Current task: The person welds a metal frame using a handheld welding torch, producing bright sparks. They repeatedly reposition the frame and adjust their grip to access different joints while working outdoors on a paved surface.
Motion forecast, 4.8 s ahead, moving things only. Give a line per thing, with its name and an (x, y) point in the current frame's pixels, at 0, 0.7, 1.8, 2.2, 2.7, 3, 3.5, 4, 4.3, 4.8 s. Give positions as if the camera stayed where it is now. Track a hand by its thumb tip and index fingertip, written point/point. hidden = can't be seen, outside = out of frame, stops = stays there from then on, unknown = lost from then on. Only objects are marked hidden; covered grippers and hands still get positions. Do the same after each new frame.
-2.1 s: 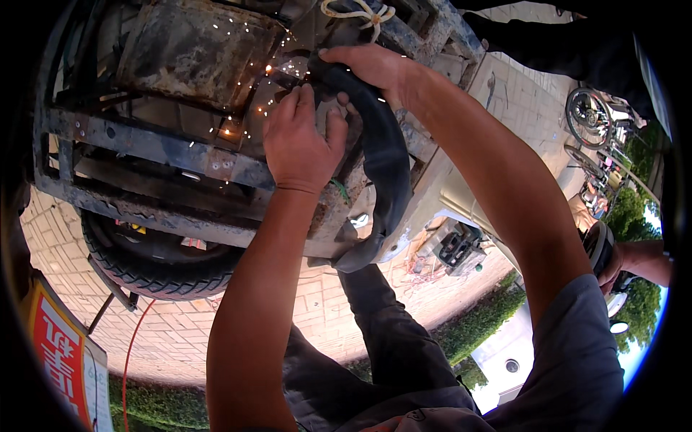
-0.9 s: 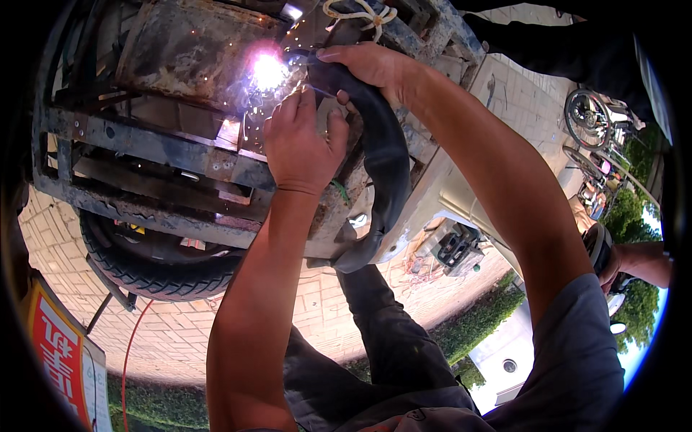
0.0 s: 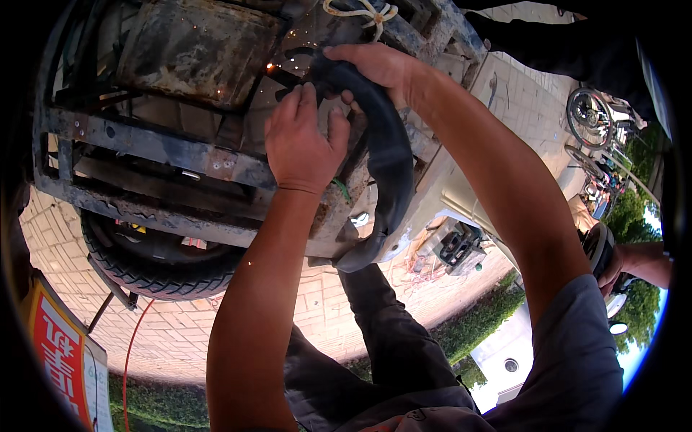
right hand: (324, 51)/(322, 77) (321, 51)/(322, 74) (319, 54)/(323, 72) (322, 55)/(323, 72) (326, 52)/(321, 76) (324, 52)/(321, 76) (321, 56)/(323, 75) (337, 50)/(331, 75) (338, 51)/(334, 77) (323, 55)/(326, 80)

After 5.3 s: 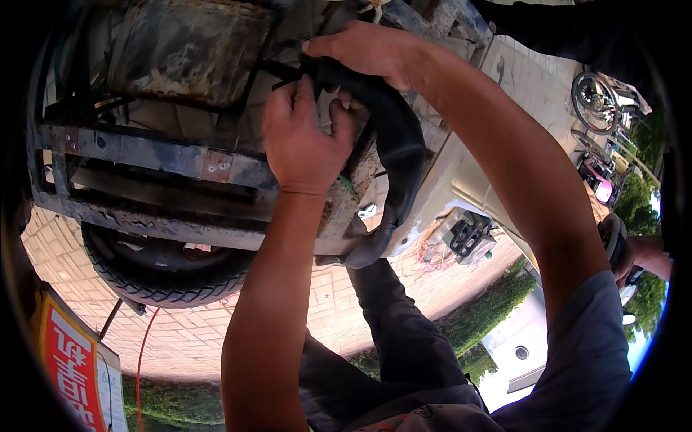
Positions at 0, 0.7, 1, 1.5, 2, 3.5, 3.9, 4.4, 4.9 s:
welding torch with black sleeved cable: (339, 76) (393, 81) (427, 161) (374, 197) (352, 185) (342, 182) stops
left hand: (335, 103)/(309, 79) (328, 109)/(315, 83) (302, 105)/(304, 86) (284, 76)/(284, 72) (275, 80)/(276, 72) (329, 124)/(280, 79) stops
right hand: (302, 46)/(312, 65) (381, 48)/(377, 74) (437, 131)/(409, 152) (386, 175)/(363, 189) (364, 160)/(342, 176) (353, 161)/(332, 175) (358, 164)/(334, 178) (353, 160)/(330, 174) (353, 160)/(330, 174)

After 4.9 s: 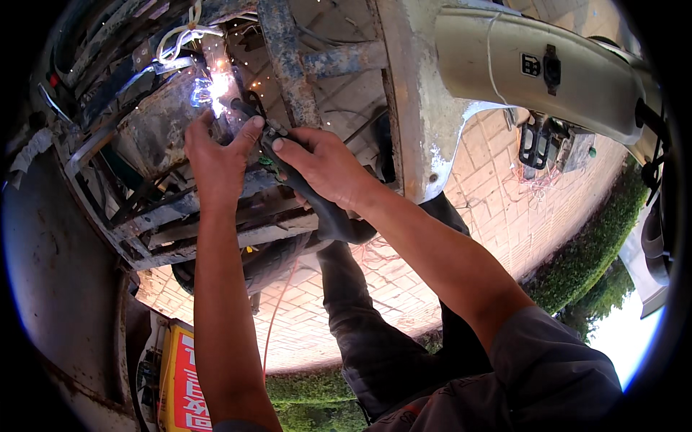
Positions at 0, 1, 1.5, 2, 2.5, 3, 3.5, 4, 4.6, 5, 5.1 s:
welding torch with black sleeved cable: (287, 164) (289, 163) (301, 169) (304, 171) (298, 170) (297, 167) (352, 201) (319, 235) (311, 188) (254, 178) (229, 177)
left hand: (257, 119)/(211, 116) (220, 140)/(213, 114) (218, 138)/(213, 113) (214, 143)/(210, 120) (282, 165)/(265, 150) (289, 165)/(269, 148) (395, 254)/(378, 219) (414, 294)/(414, 290) (423, 271)/(408, 251) (400, 332)/(403, 313) (391, 335)/(390, 314)
right hand: (275, 143)/(280, 159) (278, 142)/(282, 160) (291, 146)/(292, 162) (293, 150)/(297, 169) (287, 147)/(292, 166) (289, 147)/(290, 164) (313, 196)/(327, 174) (262, 256)/(286, 211) (240, 248)/(255, 191) (228, 217)/(244, 195) (236, 212)/(246, 185)

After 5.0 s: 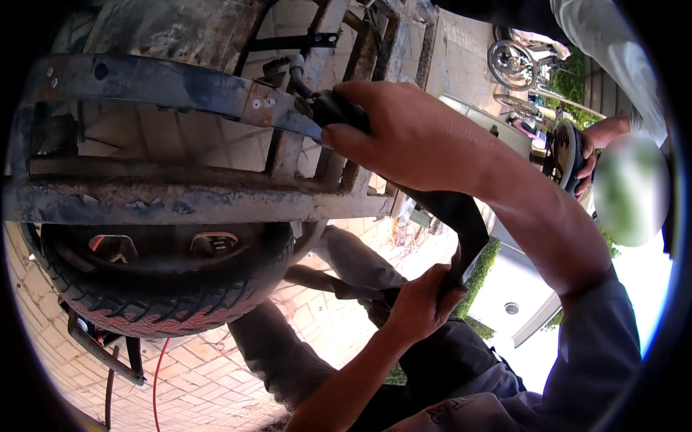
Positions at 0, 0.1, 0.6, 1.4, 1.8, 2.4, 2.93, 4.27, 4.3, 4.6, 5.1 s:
welding torch with black sleeved cable: (348, 117) (325, 97) (373, 56) (360, 65) (360, 76) (364, 77) (358, 75) (357, 87) (356, 87) (356, 82) (359, 79)
left hand: (461, 287)/(446, 279) (461, 288)/(444, 279) (423, 250)/(398, 236) (405, 250)/(372, 230) (404, 272)/(374, 273) (416, 271)/(386, 269) (418, 268)/(388, 268) (422, 272)/(393, 268) stops
right hand: (332, 132)/(349, 122) (325, 138)/(347, 116) (326, 61)/(342, 85) (311, 83)/(339, 46) (308, 87)/(347, 55) (307, 86)/(336, 64) (307, 89)/(334, 83) (310, 84)/(350, 67) (309, 84)/(350, 67) (305, 78)/(336, 62) (310, 74)/(323, 58)

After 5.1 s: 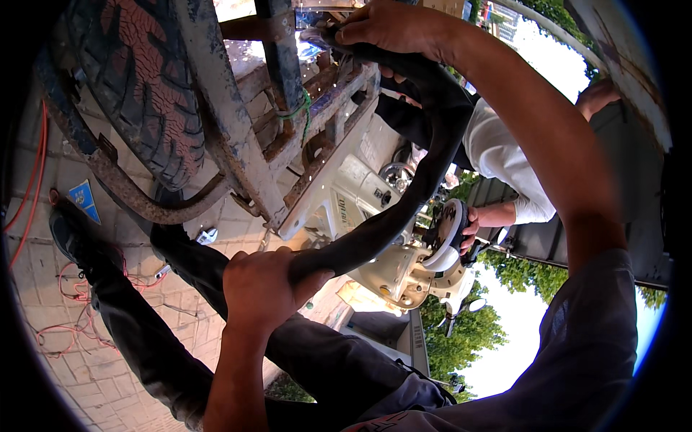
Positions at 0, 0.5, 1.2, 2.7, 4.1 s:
right hand: (334, 39)/(335, 45) (349, 33)/(353, 44) (345, 32)/(347, 40) (348, 35)/(353, 50) (350, 38)/(353, 52)

